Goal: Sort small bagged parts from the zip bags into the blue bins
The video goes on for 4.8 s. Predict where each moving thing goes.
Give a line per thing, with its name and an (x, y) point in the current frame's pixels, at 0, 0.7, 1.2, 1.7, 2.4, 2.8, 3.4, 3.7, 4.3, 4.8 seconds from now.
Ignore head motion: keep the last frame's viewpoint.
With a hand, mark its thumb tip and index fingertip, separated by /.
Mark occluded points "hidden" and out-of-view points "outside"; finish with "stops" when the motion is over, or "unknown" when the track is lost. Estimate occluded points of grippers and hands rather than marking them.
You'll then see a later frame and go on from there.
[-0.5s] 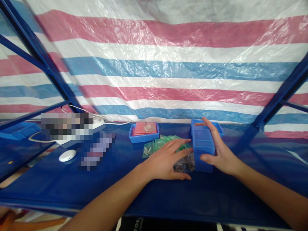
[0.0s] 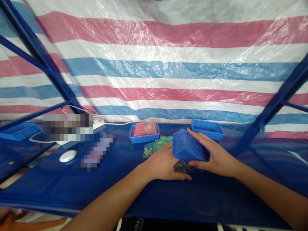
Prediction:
blue plastic bin: (189, 148) (213, 127) (207, 129) (180, 117) (175, 125) stops
pile of clear bags with brown parts: (182, 166) (192, 161) stops
left hand: (190, 182)/(195, 152) (192, 180)/(194, 149) (188, 156)/(189, 137) (172, 135)/(176, 130) (170, 133)/(172, 132) (170, 134)/(175, 131) (148, 127)/(145, 120) (150, 131)/(144, 126) (158, 132)/(148, 126) (155, 135)/(147, 125)
right hand: (191, 163)/(189, 130) (209, 134)/(217, 112) (200, 140)/(205, 122) (199, 138)/(210, 113) (200, 134)/(195, 123) (200, 134)/(192, 124) (198, 139)/(188, 130) (198, 140)/(189, 130) stops

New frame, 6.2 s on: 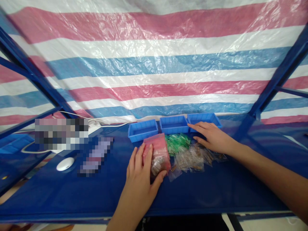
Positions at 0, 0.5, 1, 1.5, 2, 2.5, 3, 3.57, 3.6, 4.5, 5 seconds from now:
stack of pink zip bags: (157, 155) (159, 160) (157, 171) stops
small green zip bag: hidden hidden hidden (178, 138) (173, 130) (177, 134) (175, 138) (177, 129) (177, 128) (176, 130) (179, 127)
left hand: (160, 170)/(153, 146) (169, 186)/(168, 158) (163, 153)/(166, 138) (177, 131)/(179, 126) (172, 134)/(171, 132) (173, 138)/(174, 136) (174, 141)/(175, 139) (177, 143)/(181, 136) (177, 142)/(181, 136) (175, 135)/(176, 129) (181, 142)/(181, 127)
right hand: (196, 137)/(188, 125) (194, 137)/(187, 125) (194, 137)/(187, 133) (185, 141)/(180, 141) (179, 130)/(175, 127) (180, 138)/(177, 132) (179, 141)/(176, 132) (182, 131)/(184, 125) (182, 131)/(184, 125) (184, 135)/(183, 132) (183, 135)/(182, 131)

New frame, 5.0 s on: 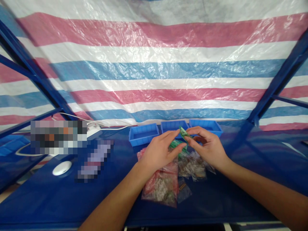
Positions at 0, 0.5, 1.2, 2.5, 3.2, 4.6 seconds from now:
small green zip bag: (183, 132) (177, 136) (178, 138) (178, 137) (181, 138) (181, 130)
left hand: (185, 148)/(185, 132) (179, 139)/(183, 135) (180, 145)/(180, 133) (183, 142)/(183, 135) (180, 142)/(183, 134) (177, 144)/(176, 143)
right hand: (187, 140)/(186, 136) (186, 141)/(185, 134) (185, 144)/(182, 137) (186, 143)/(180, 140) (184, 144)/(183, 137) (186, 136)/(184, 127)

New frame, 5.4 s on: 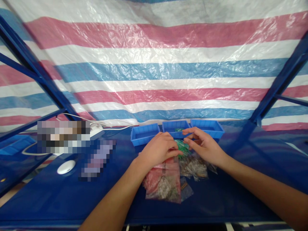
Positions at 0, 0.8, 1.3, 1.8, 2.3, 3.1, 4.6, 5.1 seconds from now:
pink zip bag with metal parts: (165, 180) (175, 151) (180, 132) (182, 137) (182, 133) (181, 139) (180, 135) (184, 142)
left hand: (183, 156)/(176, 153) (179, 138)/(177, 129) (177, 136)/(170, 116) (176, 135)/(165, 114) (172, 131)/(171, 122) (166, 129)/(176, 129) (176, 132)/(172, 123) (185, 142)/(182, 130)
right hand: (185, 140)/(183, 134) (183, 147)/(182, 147) (194, 131)/(192, 131) (193, 130)/(191, 129) (192, 135)/(187, 136) (198, 127)/(190, 126) (187, 140)/(186, 137) (190, 141)/(187, 139)

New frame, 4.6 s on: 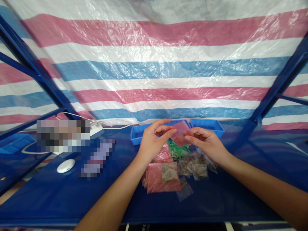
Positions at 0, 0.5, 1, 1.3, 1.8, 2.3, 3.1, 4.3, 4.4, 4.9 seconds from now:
pink zip bag with metal parts: (180, 133) (184, 141) (184, 139) (183, 141) (185, 141) (183, 139) (189, 131) (183, 130) stops
left hand: (176, 131)/(172, 121) (185, 141)/(182, 129) (179, 133)/(179, 131) (178, 133)/(179, 126) (182, 138)/(178, 124) (179, 135)/(176, 122) (176, 130)/(172, 120) (178, 134)/(175, 128) (178, 134)/(176, 128) (171, 132)/(176, 131)
right hand: (187, 139)/(186, 136) (190, 140)/(187, 138) (193, 134)/(189, 134) (192, 134)/(188, 134) (192, 134)/(190, 134) (193, 135)/(192, 121) (192, 137)/(186, 128) (192, 135)/(190, 130) (193, 135)/(191, 129) (196, 132)/(192, 133)

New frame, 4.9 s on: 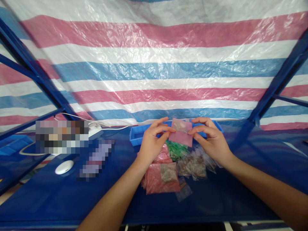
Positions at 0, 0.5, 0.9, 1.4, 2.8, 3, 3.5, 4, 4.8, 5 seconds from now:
pink zip bag with metal parts: (181, 132) (180, 127) (181, 130) (183, 133) (183, 131) (184, 130) (175, 130) (174, 133) (151, 121) (146, 125)
left hand: (170, 133)/(175, 132) (171, 130)/(176, 130) (175, 134)/(171, 127) (170, 133)/(175, 133) (172, 135)/(177, 136) (172, 136)/(178, 135) (187, 146)/(183, 137) (173, 132)/(178, 134) (151, 122)/(142, 111) (144, 124)/(139, 113)
right hand: (194, 133)/(190, 134) (192, 131)/(189, 129) (192, 133)/(196, 128) (194, 134)/(191, 135) (194, 133)/(191, 133) (196, 131)/(191, 131) (192, 143)/(183, 142) (190, 137)/(187, 126) (189, 132)/(188, 125) (188, 134)/(186, 129)

